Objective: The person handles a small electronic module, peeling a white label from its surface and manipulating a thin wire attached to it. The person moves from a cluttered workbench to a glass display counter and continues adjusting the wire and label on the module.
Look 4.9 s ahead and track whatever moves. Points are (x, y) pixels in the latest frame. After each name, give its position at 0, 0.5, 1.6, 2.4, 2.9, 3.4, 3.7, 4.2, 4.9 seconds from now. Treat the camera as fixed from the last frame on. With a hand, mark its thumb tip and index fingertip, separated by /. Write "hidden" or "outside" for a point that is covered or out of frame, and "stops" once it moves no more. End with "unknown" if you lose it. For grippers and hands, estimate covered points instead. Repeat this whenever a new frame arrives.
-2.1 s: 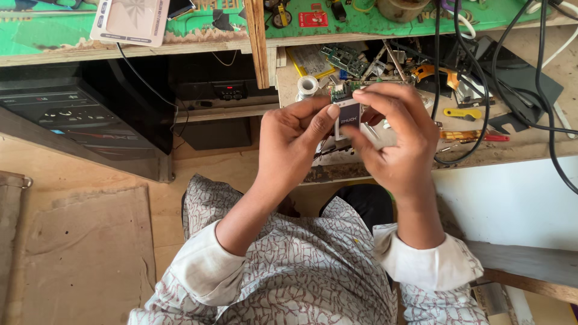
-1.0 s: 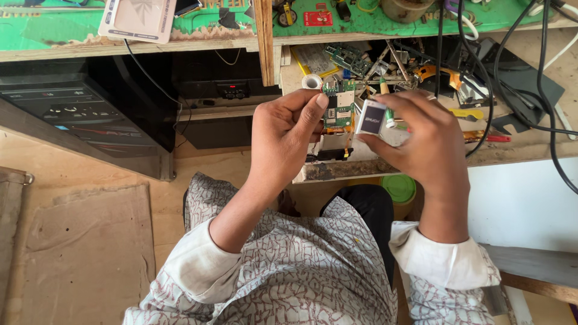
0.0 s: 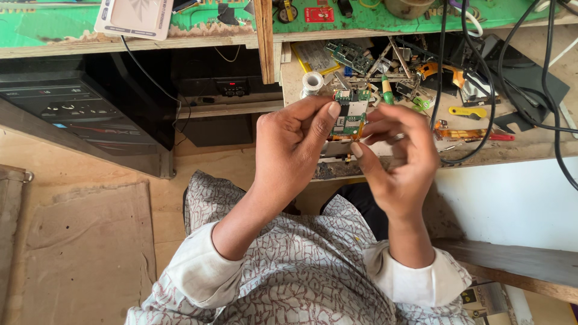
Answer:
phone circuit board module with attached white screen and wired speaker: (350, 116) (350, 117) (359, 122) (359, 124) (363, 119) (363, 128) stops
left hand: (336, 105)/(336, 107) (336, 106)/(338, 108) (343, 110)/(352, 113) (344, 128)/(346, 131) (345, 121)/(351, 113) (349, 127)/(351, 120) (346, 124)/(349, 119) (343, 122)/(348, 119) (348, 126)/(350, 120)
right hand: (355, 144)/(383, 110) (352, 147)/(358, 148) (380, 160)/(394, 117) (360, 159)/(370, 117) (373, 139)/(379, 101) (318, 175)/(332, 152) (320, 170)/(335, 144) (353, 155)/(343, 148) (386, 149)/(398, 156)

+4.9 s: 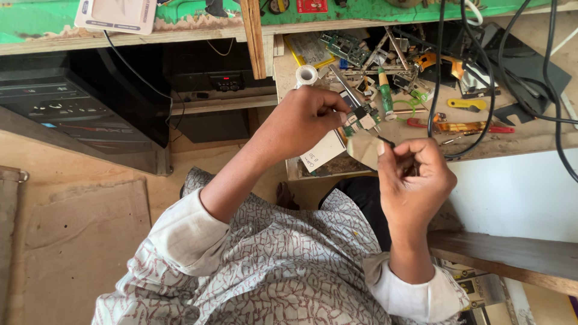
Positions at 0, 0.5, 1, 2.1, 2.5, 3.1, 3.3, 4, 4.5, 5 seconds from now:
phone circuit board module with attached white screen and wired speaker: (358, 124) (355, 136) (353, 136) (342, 136) (340, 137) (338, 137) (338, 137) (338, 137) (338, 137) (331, 136)
left hand: (344, 120)/(346, 115) (346, 126)/(348, 122) (343, 124)/(345, 124) (283, 136)/(287, 112) (288, 124)/(294, 101) (276, 121)/(277, 113) (279, 150)/(277, 146) (308, 236)/(311, 236) (288, 150)/(270, 131) (290, 142)/(277, 159)
right hand: (383, 143)/(395, 151) (368, 154)/(383, 153) (347, 162)/(359, 145) (340, 164)/(352, 143) (336, 161)/(348, 141) (338, 161)/(355, 134) (366, 201)/(374, 175) (363, 209)/(370, 189) (356, 136)/(364, 126) (348, 133)/(362, 127)

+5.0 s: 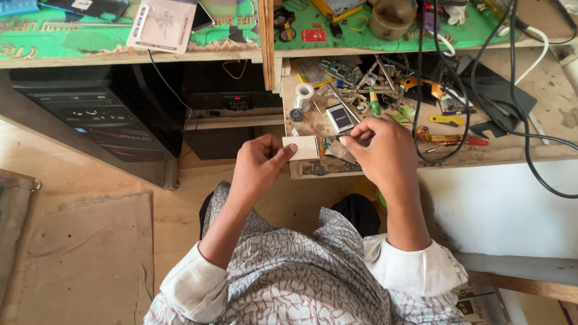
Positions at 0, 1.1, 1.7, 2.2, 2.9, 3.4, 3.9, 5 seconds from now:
phone circuit board module with attached white screen and wired speaker: (329, 144) (337, 141) (337, 141) (334, 131) (248, 145) outside hidden outside
left hand: (293, 147)/(281, 162) (310, 123)/(305, 134) (309, 124)/(305, 134) (288, 125)/(287, 118) (197, 170)/(215, 162) outside outside outside
right hand: (344, 141)/(356, 136) (356, 136)/(352, 125) (347, 142)/(333, 122) (344, 123)/(332, 107) (246, 140)/(239, 127) unknown

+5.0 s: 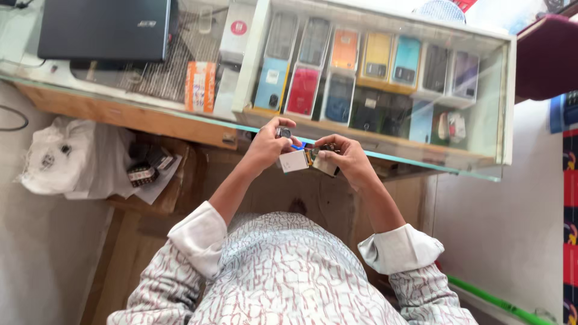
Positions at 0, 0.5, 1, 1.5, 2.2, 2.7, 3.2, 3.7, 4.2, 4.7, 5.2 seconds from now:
phone circuit board module with attached white screen and wired speaker: (315, 156) (332, 110) (332, 98) (337, 99) stops
left hand: (287, 143)/(292, 126) (316, 89)/(319, 79) (323, 81)/(323, 59) (324, 78)/(323, 61) (325, 85)/(324, 73) (327, 91)/(325, 81) (336, 105)/(330, 83) (330, 103)/(330, 86) stops
right hand: (321, 155)/(318, 147) (338, 106)/(338, 97) (338, 93)/(343, 83) (340, 94)/(344, 88) (343, 92)/(346, 88) stops

